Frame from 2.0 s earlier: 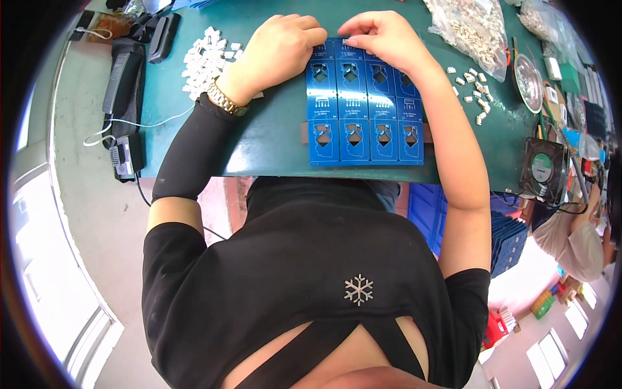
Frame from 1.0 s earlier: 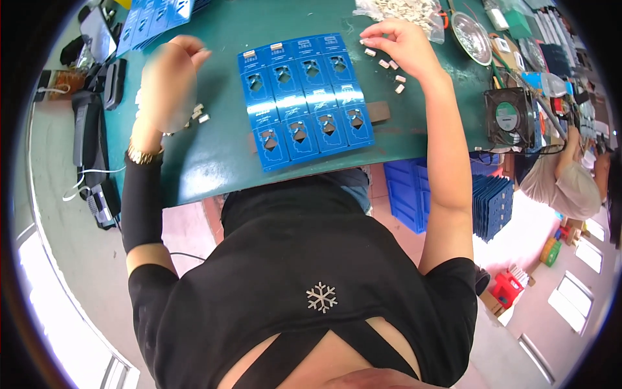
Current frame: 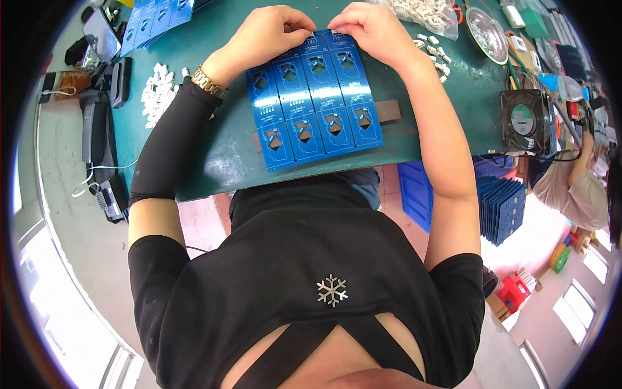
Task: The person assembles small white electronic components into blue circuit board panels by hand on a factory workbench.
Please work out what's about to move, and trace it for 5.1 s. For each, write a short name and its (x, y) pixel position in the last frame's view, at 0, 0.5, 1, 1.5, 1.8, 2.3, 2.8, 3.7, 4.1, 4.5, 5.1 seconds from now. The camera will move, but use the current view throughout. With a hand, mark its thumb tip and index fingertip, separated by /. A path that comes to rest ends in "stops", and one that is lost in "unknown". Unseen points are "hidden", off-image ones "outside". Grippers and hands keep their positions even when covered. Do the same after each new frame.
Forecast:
small white connector: (312, 34) (301, 17) (309, 20) (311, 33) (310, 32) (307, 31) (307, 34) (314, 34) stops
small white connector: hidden hidden hidden (381, 42) (382, 46) (397, 50) (382, 48) (286, 88) (269, 101) stops
left hand: (304, 33)/(309, 28) (301, 14)/(298, 15) (302, 21)/(305, 14) (306, 34)/(306, 27) (303, 31)/(304, 26) (300, 30)/(302, 27) (299, 32)/(300, 31) (192, 94)/(196, 81) (196, 86)/(195, 81) (196, 95)/(194, 88) (198, 96)/(193, 91)
right hand: (340, 30)/(336, 28) (386, 28)/(380, 17) (375, 47)/(372, 38) (384, 39)/(382, 34) (386, 48)/(382, 43) (401, 55)/(397, 47) (391, 52)/(386, 47) (299, 87)/(292, 84) (277, 95)/(271, 91) stops

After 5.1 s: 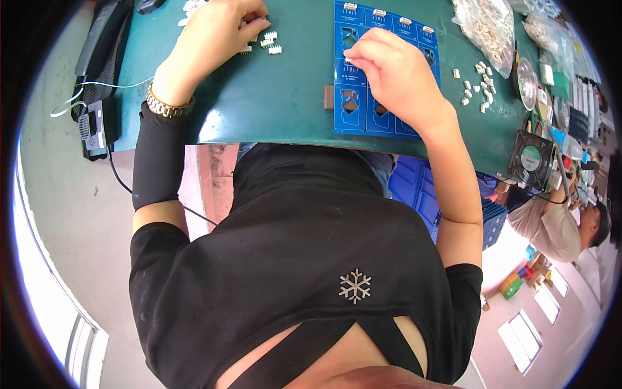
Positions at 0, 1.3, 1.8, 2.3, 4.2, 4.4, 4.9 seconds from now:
small white connector: (265, 19) (375, 45) (375, 61) (374, 62) (381, 67) (381, 64) (377, 65)
small white connector: hidden (457, 71) (430, 66) (431, 69) (410, 72) stops
left hand: (263, 23)/(257, 16) (367, 44)/(371, 36) (368, 61)/(372, 55) (369, 62)/(370, 55) (375, 68)/(380, 61) (376, 68)/(380, 59) (371, 66)/(379, 60)
right hand: (355, 60)/(353, 55) (454, 69)/(456, 62) (427, 59)/(425, 55) (425, 62)/(424, 55) (408, 70)/(403, 63) (403, 68)/(399, 63) (463, 81)/(464, 84)

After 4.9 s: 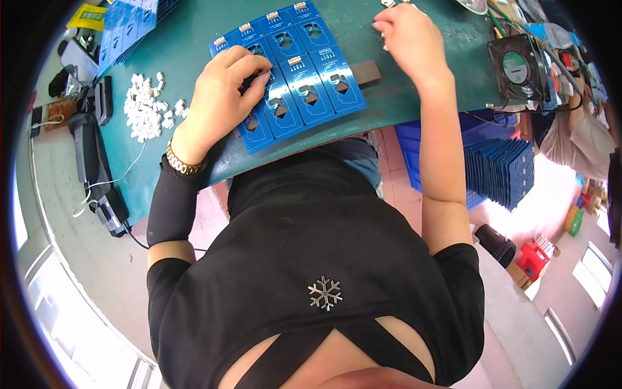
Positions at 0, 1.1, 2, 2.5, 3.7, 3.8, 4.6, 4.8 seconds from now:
blue circuit board panel: (286, 76) (286, 76) (289, 75) (320, 10) outside outside outside outside
small white connector: (220, 41) (220, 41) (220, 41) outside outside outside outside outside
small white connector: (245, 27) (245, 27) (245, 27) outside outside outside outside outside
small white connector: (272, 16) (272, 16) (272, 16) outside outside outside outside outside
small white connector: (300, 6) (300, 6) (300, 6) outside outside outside outside outside
small white connector: hidden hidden hidden (279, 25) outside outside outside outside
small white connector: (268, 73) (269, 71) (299, 31) (316, 13) outside outside outside outside
small white connector: (294, 60) (294, 60) (294, 60) outside outside outside outside outside
small white connector: hidden (324, 51) (336, 57) outside outside outside outside outside
left hand: (264, 77)/(267, 68) (263, 75)/(267, 66) (265, 91)/(272, 72) (196, 115)/(169, 68) (209, 113)/(190, 74) stops
right hand: (377, 26)/(381, 30) (334, 48)/(318, 46) (369, 105)/(364, 98) (413, 48)/(404, 39) unknown

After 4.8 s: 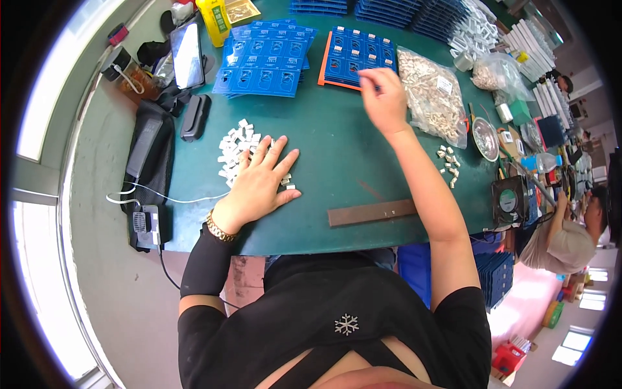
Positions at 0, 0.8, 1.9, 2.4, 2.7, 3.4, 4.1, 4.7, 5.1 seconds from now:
blue circuit board panel: (260, 63) (256, 63) (370, 188) stops
small white connector: hidden hidden hidden (329, 132) (324, 137) (324, 143) (320, 140) (329, 143) (332, 144)
small white connector: hidden hidden hidden hidden hidden hidden (451, 150) (350, 138) (348, 140)
left hand: (296, 193)/(294, 153) (292, 191)/(294, 151) (303, 150)/(302, 145) (323, 135)/(325, 127) (319, 137)/(318, 129) (321, 141)/(316, 135) (318, 138)/(319, 132) (325, 141)/(325, 136) (336, 140)/(338, 135)
right hand: (362, 81)/(363, 70) (267, 92)/(268, 89) (442, 159)/(445, 151) (437, 151)/(439, 147) (428, 149)/(430, 146) (444, 153)/(441, 146) (454, 145)/(450, 143) (353, 135)/(351, 132) (351, 135)/(349, 133)

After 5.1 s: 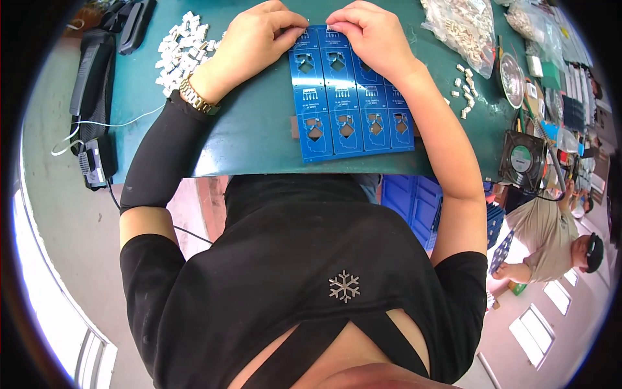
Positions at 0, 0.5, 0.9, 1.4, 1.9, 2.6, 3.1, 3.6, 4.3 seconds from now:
left hand: (312, 26)/(315, 20) (295, 27)/(297, 21) stops
right hand: (337, 23)/(333, 21) (336, 24)/(332, 20) (333, 26)/(328, 21) (337, 24)/(330, 19) (336, 25)/(330, 22) (333, 27)/(328, 26) (454, 47)/(451, 35) (469, 69)/(466, 60) (459, 62)/(457, 57)

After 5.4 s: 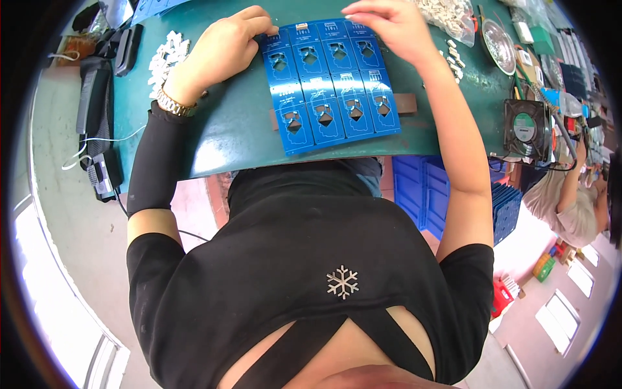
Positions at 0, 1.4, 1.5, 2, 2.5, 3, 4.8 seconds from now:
small white connector: (349, 17) (331, 24) (328, 25) (332, 22) stops
small white connector: hidden hidden hidden (438, 54) (412, 31) (362, 20) (358, 21)
small white connector: hidden hidden hidden (226, 41) (234, 32) (235, 35) (264, 62)
left hand: (245, 36)/(270, 30) (225, 34)/(225, 26) (224, 35)/(225, 30) (233, 41)/(224, 37) (232, 35)/(230, 24) (232, 42)/(232, 26) (259, 67)/(259, 60)
right hand: (346, 19)/(343, 16) (336, 19)/(331, 17) (327, 25)/(324, 20) (443, 57)/(440, 52) (415, 35)/(412, 31) (359, 19)/(354, 16) (424, 31)/(423, 18)

